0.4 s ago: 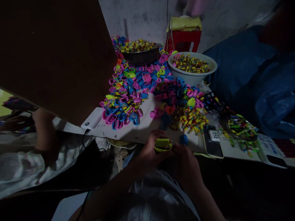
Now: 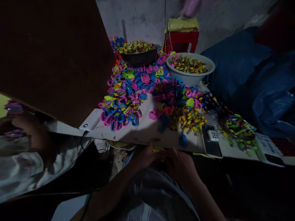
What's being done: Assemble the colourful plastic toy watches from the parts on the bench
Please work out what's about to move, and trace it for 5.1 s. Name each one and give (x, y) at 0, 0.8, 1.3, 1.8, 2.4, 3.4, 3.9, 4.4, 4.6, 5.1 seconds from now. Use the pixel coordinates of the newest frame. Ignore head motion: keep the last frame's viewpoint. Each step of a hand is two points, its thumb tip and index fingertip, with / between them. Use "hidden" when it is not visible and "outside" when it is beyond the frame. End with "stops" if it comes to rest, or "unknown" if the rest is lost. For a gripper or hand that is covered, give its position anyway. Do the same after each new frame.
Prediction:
blue plastic watch case: (183, 140) (183, 140) (179, 142) (176, 144) (170, 150) (164, 156) (157, 146) hidden hidden hidden
pink plastic watch case: (153, 115) (153, 115) (153, 115) (153, 115) (153, 115) (153, 115) (153, 115) (153, 115) (153, 115) (161, 136)
small yellow watch insert: hidden hidden (188, 141) (189, 146) (191, 155) hidden hidden hidden hidden hidden
left hand: (167, 151)/(160, 140) (148, 115)/(148, 108) (181, 143)/(181, 140) (181, 151)/(177, 139) (178, 161)/(174, 142) (172, 162)/(171, 154) (163, 149)/(163, 142) (131, 105)/(126, 97) (152, 114)/(151, 110) (163, 140)/(160, 133)
right hand: (167, 158)/(166, 157) (190, 135)/(191, 135) (186, 143)/(186, 142) unknown

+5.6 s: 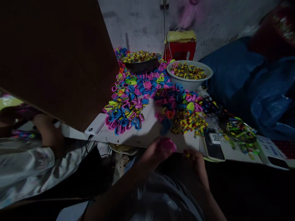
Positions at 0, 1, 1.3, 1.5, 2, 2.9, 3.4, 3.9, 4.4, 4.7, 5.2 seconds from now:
pink plastic watch case: (168, 145) (170, 152) (168, 152) (167, 152) (149, 130) hidden hidden hidden hidden hidden hidden
blue plastic watch case: (164, 130) (164, 130) (164, 130) (164, 130) (164, 130) (164, 130) (167, 136) (172, 147) (169, 149) (168, 151) (137, 120)
small yellow watch insert: hidden hidden hidden hidden hidden (183, 141) (180, 145) (187, 152) hidden hidden hidden
left hand: (173, 151)/(170, 141) (174, 161)/(174, 145) (174, 160)/(173, 146) (173, 159)/(172, 146) (153, 133)/(151, 127) (141, 115)/(137, 107) (167, 139)/(168, 131) (178, 156)/(173, 142) (177, 157)/(173, 144) (176, 158)/(174, 144) (141, 121)/(139, 114)

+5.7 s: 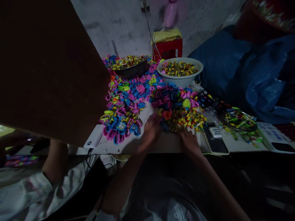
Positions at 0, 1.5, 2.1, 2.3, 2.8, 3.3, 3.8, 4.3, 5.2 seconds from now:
blue plastic watch case: (165, 126) (169, 153) (167, 153) (164, 150) (167, 153) (165, 154) (162, 157) hidden hidden
left hand: (160, 127)/(159, 118) (181, 163)/(165, 151) (175, 157)/(165, 149) (173, 156)/(164, 144) (177, 163)/(167, 144) (174, 162)/(166, 142) (171, 161)/(165, 143) (130, 119)/(126, 113) (159, 124)/(158, 122)
right hand: (182, 139)/(178, 134) (183, 160)/(185, 156) (177, 161)/(177, 167) (176, 158)/(176, 159) (180, 157)/(180, 156) (178, 160)/(175, 157) (171, 163)/(172, 167) (181, 132)/(182, 126) (180, 146)/(178, 145)

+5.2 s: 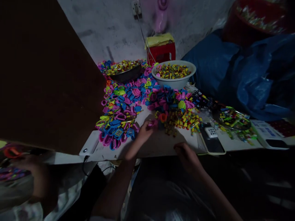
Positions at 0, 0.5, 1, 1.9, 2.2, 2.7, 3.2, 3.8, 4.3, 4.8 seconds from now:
pink plastic watch case: (153, 124) (163, 157) (161, 162) (156, 162) (153, 160) hidden hidden hidden hidden hidden
pink plastic watch case: hidden hidden hidden hidden hidden (156, 125) (159, 134) (163, 153) (161, 160) (162, 164)
small yellow watch insert: hidden hidden hidden hidden hidden hidden hidden (177, 156) (180, 162) hidden
left hand: (155, 127)/(154, 126) (173, 164)/(171, 150) (174, 168)/(171, 150) (164, 165)/(166, 152) (162, 165)/(162, 148) (118, 120)/(110, 112) (156, 129)/(158, 122) (170, 163)/(164, 147) (172, 170)/(166, 152) (173, 173)/(169, 151)
right hand: (176, 149)/(175, 148) (177, 161)/(177, 160) (177, 165)/(174, 163) (168, 161)/(164, 163) (166, 162)/(163, 155) (177, 141)/(175, 137) (177, 141)/(175, 141) (176, 161)/(174, 156) (178, 167)/(178, 161) (175, 169)/(172, 167)

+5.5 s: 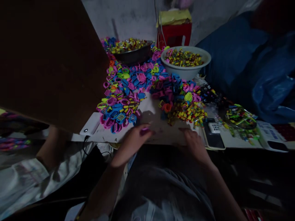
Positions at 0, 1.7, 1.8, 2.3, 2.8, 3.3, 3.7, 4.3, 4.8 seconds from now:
bunch of colourful watch cases: hidden hidden (166, 103) (162, 115) (160, 120) stops
pink plastic watch case: hidden hidden hidden hidden (151, 114) (152, 137) (165, 145) (165, 151) (163, 152)
right hand: (175, 142)/(179, 130) (178, 132)/(175, 130) (178, 132)/(176, 130) (179, 132)/(177, 131) (170, 145)/(168, 143) (172, 137)/(171, 134) (178, 151)/(174, 145) (182, 156)/(175, 152) (172, 158)/(172, 159)

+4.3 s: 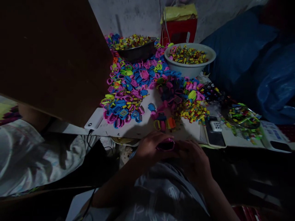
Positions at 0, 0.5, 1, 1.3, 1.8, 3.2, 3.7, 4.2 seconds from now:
pink plastic watch case: (166, 145) (163, 146) (142, 121) hidden hidden hidden hidden hidden
yellow plastic watch case: (157, 125) (157, 125) (157, 125) (157, 125) (157, 123) hidden hidden (167, 139)
small yellow watch insert: hidden hidden hidden hidden (170, 137) hidden hidden (180, 141)
left hand: (178, 156)/(174, 138) (172, 151)/(169, 151) (147, 124)/(143, 122) (123, 97)/(115, 91) (159, 127)/(160, 121) unknown
right hand: (182, 150)/(175, 146) (172, 152)/(172, 153) (174, 135)/(174, 128) (178, 133)/(177, 132) (171, 139)/(168, 137) unknown

